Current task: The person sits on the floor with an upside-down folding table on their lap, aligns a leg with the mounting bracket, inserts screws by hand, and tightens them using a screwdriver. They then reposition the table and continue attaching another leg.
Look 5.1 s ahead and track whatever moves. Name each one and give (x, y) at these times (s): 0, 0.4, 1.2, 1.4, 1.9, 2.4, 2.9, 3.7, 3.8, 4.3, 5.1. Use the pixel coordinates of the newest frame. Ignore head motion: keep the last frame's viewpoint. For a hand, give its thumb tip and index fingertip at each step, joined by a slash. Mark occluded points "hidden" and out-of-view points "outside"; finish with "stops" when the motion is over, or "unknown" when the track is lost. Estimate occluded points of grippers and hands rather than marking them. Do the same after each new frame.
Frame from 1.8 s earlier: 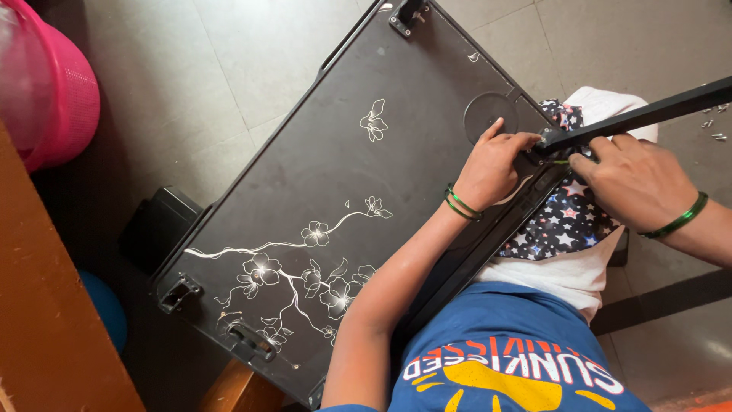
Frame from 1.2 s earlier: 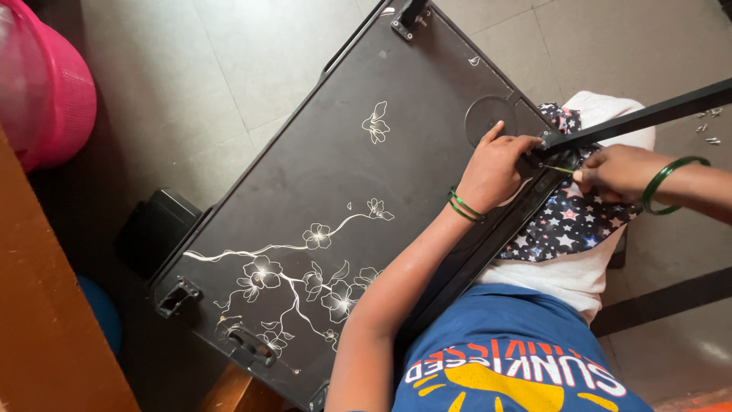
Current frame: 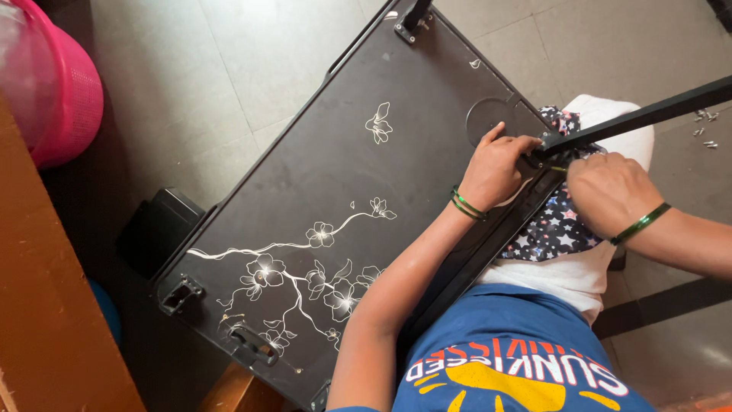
black folding table with floral print: (355, 204) (353, 202) (352, 202) (352, 201) (353, 201) (352, 201) (353, 200) (360, 198) (359, 197) (364, 191) (371, 181)
green-handled screwdriver: (564, 169) (564, 162) (565, 162) (564, 164) (567, 166) (559, 161) (558, 163) (577, 176) (572, 178) (579, 178) (567, 171)
left hand: (512, 162)/(538, 143) (512, 160)/(538, 141) (518, 160)/(538, 141) (517, 160)/(538, 141) (515, 159)/(538, 142) (512, 163)/(539, 137) (513, 158)/(540, 134) (509, 153)/(531, 137) (509, 154)/(531, 137) (510, 150)/(534, 117) (516, 147)/(538, 111)
right hand: (585, 189)/(590, 181) (585, 177)/(583, 171) (573, 182)/(585, 171) (567, 163)/(579, 165) (571, 180)/(586, 170) (577, 177)/(580, 165) (568, 167)/(571, 170) (589, 192)/(585, 171) (587, 197)/(579, 175) (579, 185)/(586, 171) (574, 179)/(575, 166)

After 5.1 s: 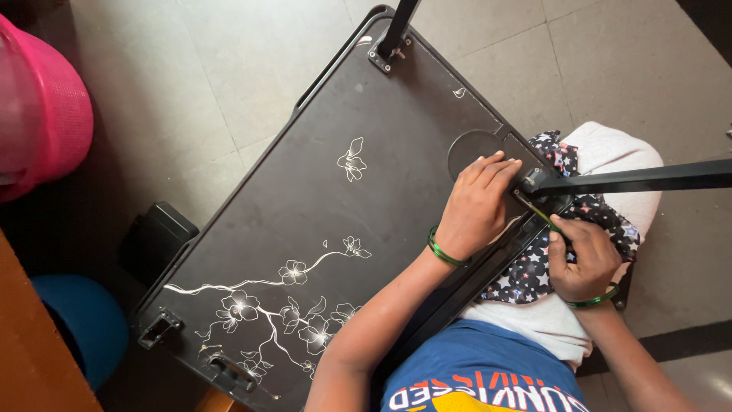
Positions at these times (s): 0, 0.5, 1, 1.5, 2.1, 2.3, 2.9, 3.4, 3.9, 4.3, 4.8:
black folding table with floral print: (340, 227) (340, 228) (339, 227) (339, 227) (336, 229) (336, 229) (336, 228) (336, 228) (338, 234) (346, 254) (355, 254)
green-handled screwdriver: (549, 221) (543, 221) (540, 220) (540, 220) (550, 228) (564, 223) (565, 219) (552, 208) (568, 214) (630, 201) (608, 184)
left hand: (493, 195)/(517, 161) (496, 196)/(519, 164) (498, 200)/(517, 184) (504, 202)/(514, 194) (500, 200)/(519, 182) (495, 200)/(518, 182) (495, 198)/(517, 185) (506, 194)/(520, 181) (495, 188)/(519, 181) (396, 193)/(415, 175) (223, 307)/(191, 297)
right hand: (556, 231)/(558, 218) (552, 233)/(549, 220) (550, 231)/(546, 218) (549, 229)/(545, 218) (549, 237)/(552, 223) (574, 236)/(574, 222) (580, 233)/(578, 220) (562, 224)/(572, 217) (569, 222)/(578, 218) (605, 194)/(647, 177) (583, 180)/(597, 177)

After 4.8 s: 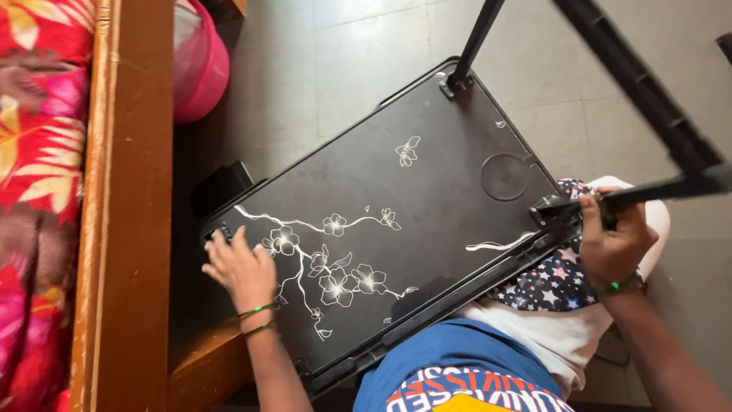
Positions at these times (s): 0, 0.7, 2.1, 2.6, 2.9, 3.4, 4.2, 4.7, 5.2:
black folding table with floral print: (383, 227) (391, 231) (432, 121) (481, 53) (478, 52) (492, 46) (496, 46) (493, 47) (488, 62)
green-handled screwdriver: (604, 208) (630, 169) (537, 150) (525, 156) (542, 151) (556, 151) (549, 150) (543, 152) (530, 155)
left hand: (259, 248)/(238, 230) (242, 256)/(204, 251) (301, 167)/(314, 174) (381, 126)/(391, 141) (399, 135)/(409, 150) (425, 140)/(437, 155) (426, 143)/(439, 161) (425, 143)/(434, 165) (436, 150)/(441, 167)
right hand: (584, 202)/(596, 202) (605, 166)/(606, 169) (522, 156)/(526, 166) (504, 153)/(509, 153) (527, 150)/(530, 158) (544, 147)/(540, 144) (536, 145)/(529, 144) (529, 147)/(524, 146) (516, 152)/(512, 149)

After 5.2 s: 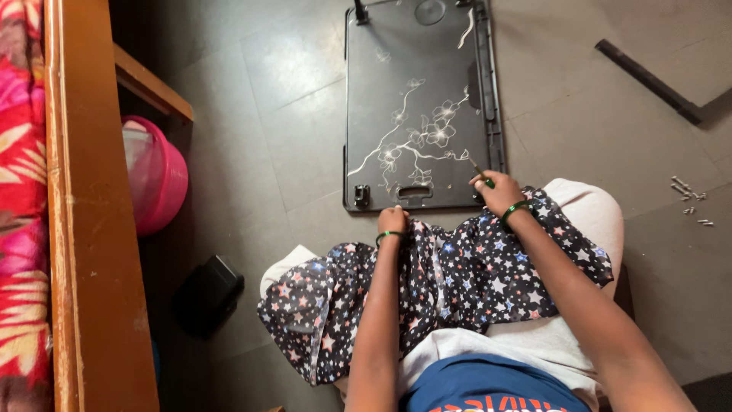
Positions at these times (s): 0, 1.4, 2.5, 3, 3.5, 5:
green-handled screwdriver: (484, 177) (670, 249) (542, 209) (543, 165) (545, 120) hidden
black U-shaped table leg: (692, 111) (692, 111) (692, 111) (692, 111) (692, 111) (641, 108)
black star-patterned cloth: (435, 278) (435, 278) (468, 301) (468, 281) (465, 281) (469, 272)
left hand: (399, 194)/(410, 208) (578, 298)/(565, 252) (441, 292)/(439, 281) (354, 284)/(352, 274) (339, 269)/(327, 257) (449, 238)/(440, 239)
right hand: (471, 178)/(466, 176) (646, 250)/(651, 245) (531, 220)/(546, 207) (643, 186)/(638, 173) (531, 121)/(534, 123) (597, 101)/(610, 101)

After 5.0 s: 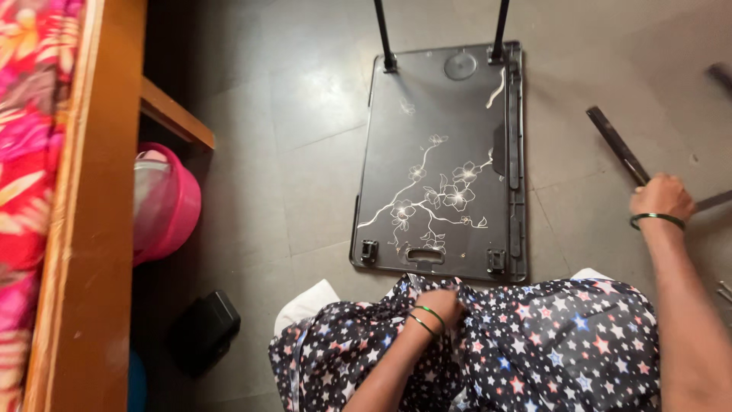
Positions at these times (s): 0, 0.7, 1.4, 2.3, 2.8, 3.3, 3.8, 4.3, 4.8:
black U-shaped table leg: (686, 204) (495, 80) (613, 129) (577, 167) (549, 180) (538, 193) (547, 190) (522, 205) (480, 173)
left hand: (457, 305)/(448, 303) (440, 150)/(438, 143) (429, 205)/(422, 193) (356, 208)/(341, 191) (347, 210)/(343, 186) (373, 218)/(375, 205) (351, 210)/(360, 194) (376, 212)/(346, 187) (338, 209)/(327, 201)
right hand: (635, 182)/(650, 184) (462, 197)/(459, 180) (540, 184)/(542, 189) (575, 213)/(580, 219) (571, 217)/(578, 217) (562, 193)/(565, 195) (558, 193)/(568, 191) (545, 203)/(553, 200) (557, 207)/(573, 183)

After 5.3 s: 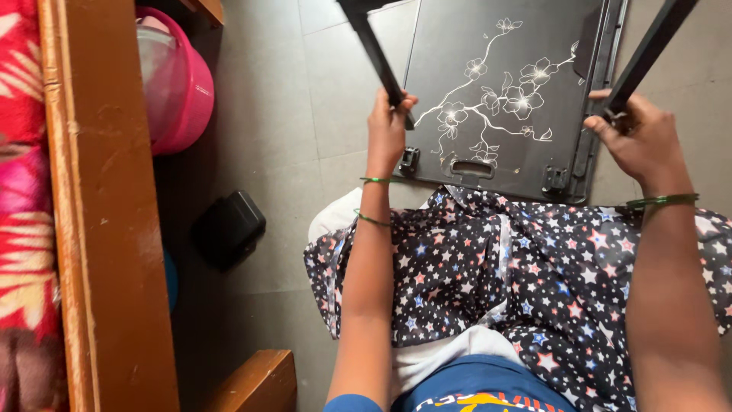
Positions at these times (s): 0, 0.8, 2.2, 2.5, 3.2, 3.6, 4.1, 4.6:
green-handled screwdriver: (641, 136) (574, 148) (552, 171) (547, 155) (537, 147) (576, 144) (624, 141) (619, 146)
black U-shaped table leg: (646, 51) (522, 31) (517, 35) (495, 33) (461, 40) (463, 44) (460, 59) (465, 69)
left hand: (406, 98)/(402, 95) (414, 117)/(410, 107) (414, 160)/(403, 127) (404, 154)/(389, 127) (414, 151)/(382, 146) (586, 94)/(565, 62) (574, 92)/(561, 73) (561, 105)/(559, 84)
right hand: (585, 123)/(593, 102) (558, 157)/(570, 147) (545, 196)/(565, 146) (537, 182)/(550, 136) (527, 173)/(535, 124) (527, 176)/(534, 126) (621, 148)/(622, 141) (538, 128)/(545, 100)

